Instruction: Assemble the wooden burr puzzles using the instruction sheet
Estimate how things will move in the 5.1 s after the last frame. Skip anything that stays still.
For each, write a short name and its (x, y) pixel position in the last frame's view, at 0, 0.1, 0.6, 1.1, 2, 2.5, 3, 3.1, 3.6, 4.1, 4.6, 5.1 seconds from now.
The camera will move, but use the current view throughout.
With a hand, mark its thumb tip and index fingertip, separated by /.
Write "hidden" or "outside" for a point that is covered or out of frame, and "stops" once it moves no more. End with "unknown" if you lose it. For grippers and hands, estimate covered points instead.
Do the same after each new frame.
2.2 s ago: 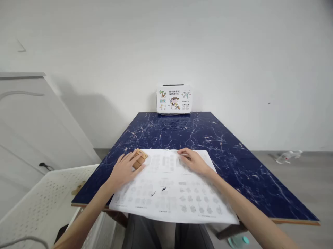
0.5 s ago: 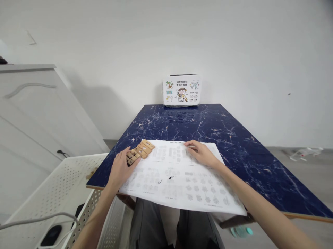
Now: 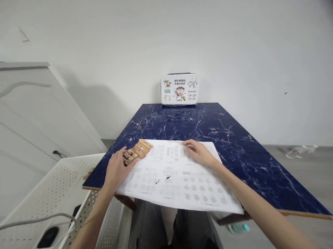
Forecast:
light notched wooden block: (126, 160) (126, 160) (123, 157) (177, 150) (174, 146) (176, 140) (168, 141) (167, 139) (172, 136) (182, 139) (184, 140) (187, 139)
light notched wooden block: (129, 157) (129, 157) (127, 154) (184, 147) (180, 148) stops
light notched wooden block: (133, 154) (133, 153) (130, 151) (185, 148) (185, 147) (192, 142) (193, 140) (194, 140) (191, 138) (190, 140) (188, 140) (184, 140)
left hand: (137, 158)/(127, 147) (136, 158)/(127, 147) (135, 153)/(124, 145) (187, 155)/(187, 139) (183, 160)/(179, 146) (181, 149)/(177, 134) (165, 128)/(171, 144) (165, 128)/(168, 144) (173, 132)/(177, 136) (182, 142)/(182, 136) (186, 149)/(181, 132) (186, 148)/(182, 133)
right hand: (186, 148)/(183, 145) (187, 148)/(183, 145) (186, 147)/(183, 145) (185, 143)/(181, 143) (185, 146)/(184, 143) (191, 134)/(188, 137) (193, 132)/(188, 137) (194, 132)/(189, 137) (192, 134)/(187, 137) (191, 137)/(184, 140) (190, 136)/(183, 139) (189, 136)/(182, 142)

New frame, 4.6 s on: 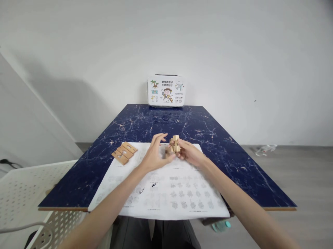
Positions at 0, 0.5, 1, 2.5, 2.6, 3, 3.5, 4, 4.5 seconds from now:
light notched wooden block: (172, 144) (174, 143) (174, 138) (168, 150) (168, 150) (168, 149) (167, 149) (169, 150) (165, 140)
light notched wooden block: (176, 144) (171, 144) (165, 142) (167, 146) (168, 148) (171, 153) (170, 152) (172, 153) (165, 141)
left hand: (174, 154)/(169, 136) (174, 153)/(170, 137) (169, 148)/(165, 134) (171, 156)/(170, 143) (172, 157)/(170, 144) (174, 160)/(172, 146) (173, 159)/(171, 145) (173, 159)/(173, 146) (170, 149)/(165, 137)
right hand: (178, 140)/(171, 143) (177, 140)/(170, 146) (177, 139)/(174, 143) (174, 146)/(174, 149) (173, 146)/(176, 149) (174, 146)/(178, 149) (173, 147)/(177, 150) (174, 146)/(178, 151) (176, 142)/(176, 146)

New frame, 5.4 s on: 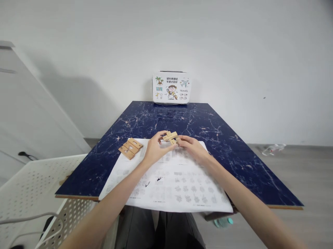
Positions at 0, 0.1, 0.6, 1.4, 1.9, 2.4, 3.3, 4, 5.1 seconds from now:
light notched wooden block: (171, 136) (172, 136) (172, 138) (174, 141) (174, 143) (182, 141) (202, 138) stops
light notched wooden block: (176, 140) (176, 142) (175, 144) (178, 146) (177, 146) (182, 143) (202, 138) stops
light notched wooden block: (171, 138) (172, 137) (173, 139) (175, 142) (175, 141) (181, 140) (202, 136) stops
flat C-notched wooden slat: (126, 152) (126, 152) (126, 152) (126, 152) (126, 152) (126, 152) (126, 152) (129, 148) (166, 150)
flat C-notched wooden slat: (131, 147) (131, 147) (131, 147) (131, 147) (131, 147) (131, 147) (131, 147) (133, 145) (172, 149)
flat slotted wooden slat: (135, 143) (135, 143) (135, 143) (135, 143) (135, 143) (135, 143) (135, 143) (136, 142) (174, 149)
left hand: (175, 145)/(170, 133) (176, 147)/(171, 133) (176, 148)/(172, 134) (179, 153)/(176, 138) (178, 151)/(176, 136) (178, 153)/(173, 132) (170, 148)/(173, 144) (141, 148)/(133, 140) (168, 161)/(167, 138)
right hand: (178, 142)/(175, 138) (179, 141)/(175, 139) (180, 141)/(175, 141) (178, 144)/(175, 141) (179, 140)/(181, 146) (184, 135)/(187, 142) (174, 151)/(180, 156) (175, 151)/(180, 155) (177, 145)/(179, 150)

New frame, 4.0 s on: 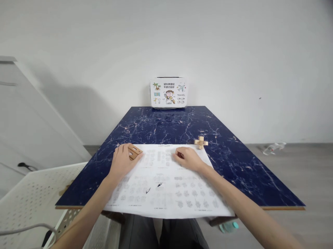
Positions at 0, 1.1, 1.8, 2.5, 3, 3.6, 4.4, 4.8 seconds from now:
flat C-notched wooden slat: (130, 155) (166, 156) (157, 155) (155, 150) (162, 145) (161, 141) (170, 143) (170, 144)
flat C-notched wooden slat: (133, 152) (171, 155) (167, 156) stops
flat slotted wooden slat: (136, 149) (174, 154) (172, 155) (175, 147) (177, 147) (172, 146) (177, 135) (175, 137)
left hand: (142, 154)/(133, 146) (169, 167)/(166, 143) (161, 165)/(160, 146) (158, 151)/(157, 140) (165, 143)/(165, 142) (162, 139)/(163, 144) (169, 148)/(172, 151) (169, 149)/(173, 149)
right hand: (176, 156)/(181, 159) (177, 150)/(180, 154) (171, 168)/(169, 147) (174, 152)/(176, 138) (180, 140)/(179, 142) (178, 144)/(177, 144) (181, 141)/(178, 134) (178, 144)/(175, 134)

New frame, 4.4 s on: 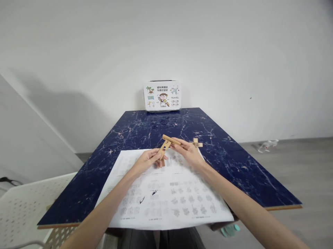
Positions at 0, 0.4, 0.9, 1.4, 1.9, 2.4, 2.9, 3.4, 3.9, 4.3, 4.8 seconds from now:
flat C-notched wooden slat: (164, 148) (164, 149) (163, 149) (162, 150) (162, 149) (162, 149) (162, 148) (154, 141) stops
flat C-notched wooden slat: (161, 163) (161, 163) (161, 163) (161, 163) (161, 163) (161, 163) (161, 163) (161, 163) (162, 164) (163, 155) (170, 142)
flat slotted wooden slat: (171, 140) (169, 141) (161, 151) (161, 152) (161, 152) (160, 152) (159, 151) (153, 144) stops
left hand: (163, 153)/(167, 156) (163, 155)/(168, 154) (163, 155)/(165, 160) (164, 156)/(165, 162) (163, 155)/(166, 159) (163, 156)/(165, 157) (163, 155)/(163, 156) (156, 147)/(156, 148) stops
right hand: (175, 146)/(172, 138) (173, 149)/(169, 138) (168, 158)/(160, 149) (168, 160)/(160, 151) (170, 157)/(165, 152) (169, 159)/(165, 157) (168, 158)/(163, 155) (163, 170)/(163, 151) (162, 175)/(160, 166) (169, 158)/(172, 157) (176, 145)/(174, 144)

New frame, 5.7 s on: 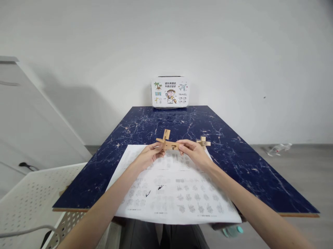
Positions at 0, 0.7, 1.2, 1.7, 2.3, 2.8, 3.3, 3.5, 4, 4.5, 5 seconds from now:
flat C-notched wooden slat: (165, 138) (165, 139) (171, 143) (172, 147) (172, 145) (175, 139) (186, 138) stops
flat C-notched wooden slat: (172, 145) (172, 146) (170, 148) (170, 153) (169, 147) (174, 141) (185, 139) stops
flat slotted wooden slat: (163, 141) (163, 142) (168, 146) (173, 151) (172, 149) (174, 141) (187, 139) stops
left hand: (165, 148)/(166, 145) (165, 148)/(167, 146) (169, 153)/(172, 155) (172, 159)/(172, 164) (170, 155)/(172, 159) (164, 144)/(166, 149) (164, 144)/(164, 148) (164, 144)/(164, 148) (165, 146)/(166, 147) (166, 146)/(166, 150) (164, 146)/(163, 150)
right hand: (179, 146)/(175, 144) (179, 146)/(176, 144) (177, 148)/(175, 146) (177, 151)/(176, 150) (178, 148)/(176, 147) (180, 145)/(179, 149) (186, 140)/(183, 141) (187, 138)/(186, 142) (178, 147)/(179, 152) stops

